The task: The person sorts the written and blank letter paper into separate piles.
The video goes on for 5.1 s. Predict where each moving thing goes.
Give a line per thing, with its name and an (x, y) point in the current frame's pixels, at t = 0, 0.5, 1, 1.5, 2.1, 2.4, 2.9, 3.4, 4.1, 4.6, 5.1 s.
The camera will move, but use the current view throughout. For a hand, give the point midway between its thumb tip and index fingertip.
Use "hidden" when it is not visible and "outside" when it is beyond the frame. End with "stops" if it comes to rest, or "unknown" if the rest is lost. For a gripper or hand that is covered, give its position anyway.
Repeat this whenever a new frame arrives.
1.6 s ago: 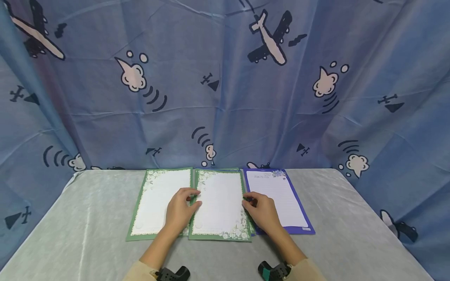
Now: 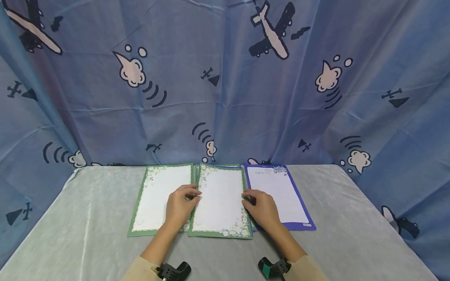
green-bordered letter paper: (220, 201) (222, 201) (221, 201) (222, 199) (222, 196) (222, 195) (223, 187) (208, 177) (184, 167) (180, 173) (174, 184)
left hand: (208, 195) (208, 195) (207, 194) (210, 194) (210, 190) (210, 187) (208, 178) (190, 167) (166, 157) (164, 162) (164, 170)
right hand: (250, 198) (250, 199) (249, 199) (249, 198) (251, 192) (253, 186) (258, 174) (244, 163) (220, 151) (213, 158) (204, 170)

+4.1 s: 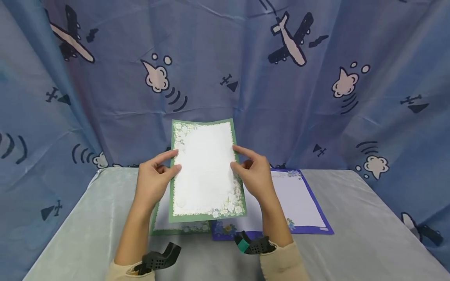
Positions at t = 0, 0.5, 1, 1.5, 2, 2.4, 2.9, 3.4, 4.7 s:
green-bordered letter paper: (205, 169) (200, 175) (194, 186) (189, 192) (187, 197) (187, 200) stops
left hand: (188, 159) (185, 164) (184, 172) (180, 179) (177, 186) (176, 189) stops
right hand: (240, 155) (232, 161) (222, 173) (217, 180) (217, 188) (216, 190) (215, 192) (213, 190) (210, 194)

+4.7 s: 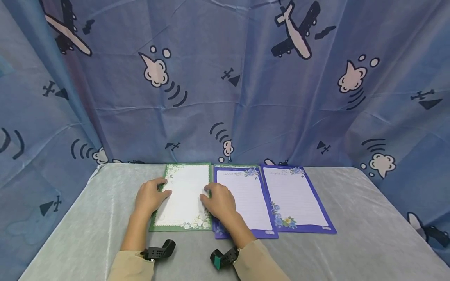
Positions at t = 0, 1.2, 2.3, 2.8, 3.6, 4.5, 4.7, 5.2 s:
purple-bordered letter paper: (242, 201) (242, 201) (242, 201) (242, 200) (242, 199) (251, 182) (256, 178) (280, 171)
left hand: (176, 186) (213, 181) (227, 195) (228, 197) (227, 196) (232, 176) (237, 171) (258, 160)
right hand: (211, 191) (246, 186) (268, 193) (268, 194) (269, 194) (284, 177) (291, 172) (314, 164)

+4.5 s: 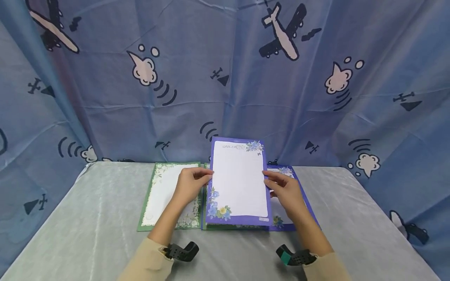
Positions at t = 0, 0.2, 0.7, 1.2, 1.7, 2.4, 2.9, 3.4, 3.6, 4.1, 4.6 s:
purple-bordered letter paper: (238, 181) (243, 177) (267, 169) (274, 173) (276, 178) (281, 190) (283, 196) (283, 199) stops
left hand: (220, 175) (225, 169) (245, 159) (253, 162) (256, 165) (262, 178) (265, 185) (264, 191) (264, 193) (265, 192) (269, 196)
right hand: (272, 175) (278, 171) (300, 163) (311, 163) (311, 167) (311, 177) (311, 183) (310, 186) (310, 188) stops

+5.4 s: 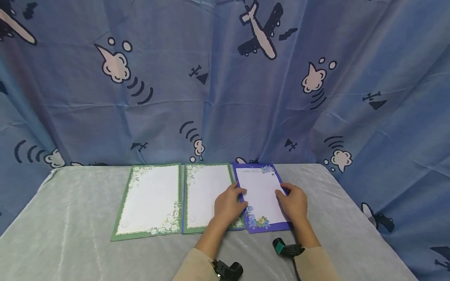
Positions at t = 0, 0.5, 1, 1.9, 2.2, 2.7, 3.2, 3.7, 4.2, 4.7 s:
left hand: (254, 196) (244, 190) (202, 186) (199, 190) stops
right hand: (288, 187) (287, 187) (287, 187) (248, 185) (239, 188) (242, 193) (240, 194) (239, 195) (239, 195) (242, 192)

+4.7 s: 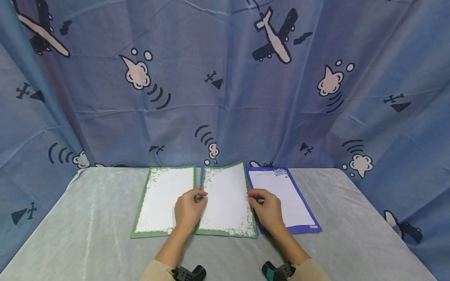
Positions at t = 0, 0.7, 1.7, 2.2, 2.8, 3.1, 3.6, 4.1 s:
green-bordered letter paper: (226, 200) (226, 201) (226, 192) (227, 193) (228, 188) (227, 184) (215, 171) (193, 162)
left hand: (214, 195) (214, 195) (213, 192) (213, 187) (215, 181) (213, 177) (196, 166) (174, 159)
right hand: (255, 195) (255, 197) (257, 191) (259, 187) (259, 183) (258, 177) (249, 162) (230, 153)

